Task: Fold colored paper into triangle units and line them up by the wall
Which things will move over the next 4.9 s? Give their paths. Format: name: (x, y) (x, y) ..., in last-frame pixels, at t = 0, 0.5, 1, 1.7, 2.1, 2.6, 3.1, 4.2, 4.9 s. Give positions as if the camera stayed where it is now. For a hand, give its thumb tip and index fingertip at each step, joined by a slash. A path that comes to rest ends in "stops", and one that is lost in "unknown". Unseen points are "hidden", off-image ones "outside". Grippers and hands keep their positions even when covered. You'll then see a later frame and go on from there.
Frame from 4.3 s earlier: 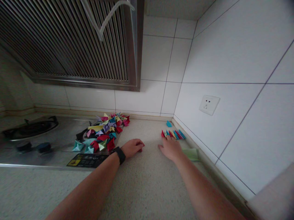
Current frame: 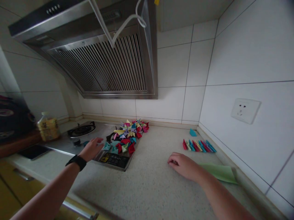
light blue folded paper piece: (115, 144) (116, 142) (111, 135) (171, 151) (169, 153) stops
left hand: (104, 144)/(104, 140) (113, 145)/(117, 140) (114, 137)/(114, 135) (168, 154)/(170, 150) (171, 157)/(171, 155) (169, 157)/(169, 159) (169, 154)/(169, 155) (169, 156)/(169, 157) (170, 159)/(168, 159)
right hand: (171, 163)/(169, 165) (172, 163)/(169, 165) (171, 162)/(169, 164) (175, 156)/(175, 155) (173, 156)/(172, 156) (171, 156)/(173, 158) stops

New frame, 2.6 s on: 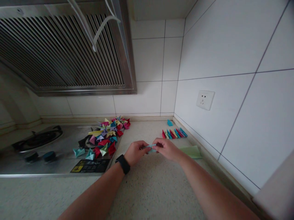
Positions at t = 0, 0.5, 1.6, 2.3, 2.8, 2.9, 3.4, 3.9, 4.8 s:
left hand: (151, 148)/(150, 150) (150, 146)/(150, 147) (150, 147)/(150, 149) (152, 151)/(150, 151) (151, 147)/(150, 149) (150, 146)/(150, 150) (151, 148)/(151, 150) (152, 148)/(151, 146) (150, 148)/(148, 143)

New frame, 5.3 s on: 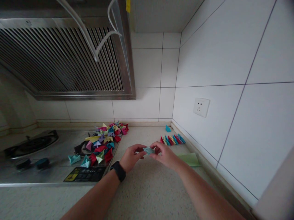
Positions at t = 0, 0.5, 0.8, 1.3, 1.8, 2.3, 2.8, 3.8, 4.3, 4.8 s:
left hand: (146, 153)/(147, 148) (146, 154)/(147, 148) (146, 154)/(147, 149) (146, 152)/(145, 150) (146, 152)/(146, 147) (146, 152)/(147, 148) (145, 151)/(145, 150) (148, 156)/(148, 155) (149, 155)/(148, 155) (148, 155)/(146, 158)
right hand: (151, 156)/(151, 149) (151, 157)/(151, 149) (152, 158)/(151, 150) (152, 156)/(152, 149) (151, 157)/(151, 150) (152, 157)/(152, 150) (151, 154)/(151, 149) (150, 154)/(150, 155) (151, 156)/(152, 157) (150, 158)/(153, 159)

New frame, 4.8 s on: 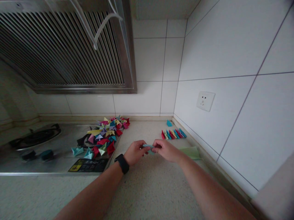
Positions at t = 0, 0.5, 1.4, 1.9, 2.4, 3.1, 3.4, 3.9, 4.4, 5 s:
light blue folded paper piece: (149, 147) (150, 151) (152, 142) (152, 145) (151, 144) (151, 146) (152, 147) (151, 144) (151, 142) (151, 140)
left hand: (150, 148)/(148, 151) (149, 147)/(148, 151) (142, 137)/(144, 144) (146, 141)/(148, 147) (147, 143)/(148, 147) (148, 146)/(148, 147) (149, 147)/(149, 148) (147, 144)/(148, 146) (145, 143)/(146, 143) (144, 141)/(144, 141)
right hand: (152, 150)/(155, 152) (152, 152)/(154, 152) (155, 145)/(155, 144) (156, 149)/(153, 145) (154, 146)/(154, 144) (153, 146)/(152, 144) (154, 145)/(154, 145) (155, 142)/(155, 143) (158, 139)/(157, 139) (160, 138)/(160, 138)

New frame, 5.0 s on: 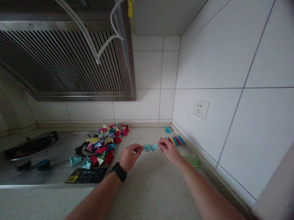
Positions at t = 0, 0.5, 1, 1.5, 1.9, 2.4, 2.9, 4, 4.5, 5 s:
light blue folded paper piece: (150, 147) (150, 149) (149, 150) (149, 152) (148, 153) (150, 156) (149, 157) (149, 152) (165, 133) (167, 130)
left hand: (143, 149)/(143, 149) (144, 150)/(145, 150) (145, 151)/(146, 150) (149, 155)/(148, 152) (147, 153)/(147, 154) (149, 155)/(149, 156) (152, 159)/(151, 159) (150, 153)/(148, 153) (147, 147)/(149, 151) (149, 148)/(151, 157)
right hand: (159, 145)/(159, 145) (158, 146)/(158, 146) (153, 154)/(151, 146) (152, 155)/(152, 156) (151, 159)/(152, 158) (152, 161)/(153, 161) (151, 165)/(153, 166) (153, 161)/(154, 154) (164, 136)/(167, 131) unknown

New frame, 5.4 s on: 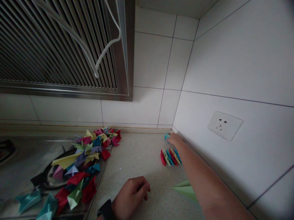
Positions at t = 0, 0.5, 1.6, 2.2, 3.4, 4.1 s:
light blue folded paper piece: (168, 137) (167, 137) hidden hidden (172, 141) (172, 141)
left hand: (150, 183)/(151, 193) (149, 186)/(151, 193) (148, 186)/(151, 193) (148, 185)/(150, 193) (147, 187)/(150, 193) (149, 196)/(149, 202)
right hand: (168, 141)/(170, 138) (168, 140)/(171, 136) (165, 137)/(169, 132) (169, 136)/(171, 134) (153, 144)/(151, 142) (153, 192)/(146, 188)

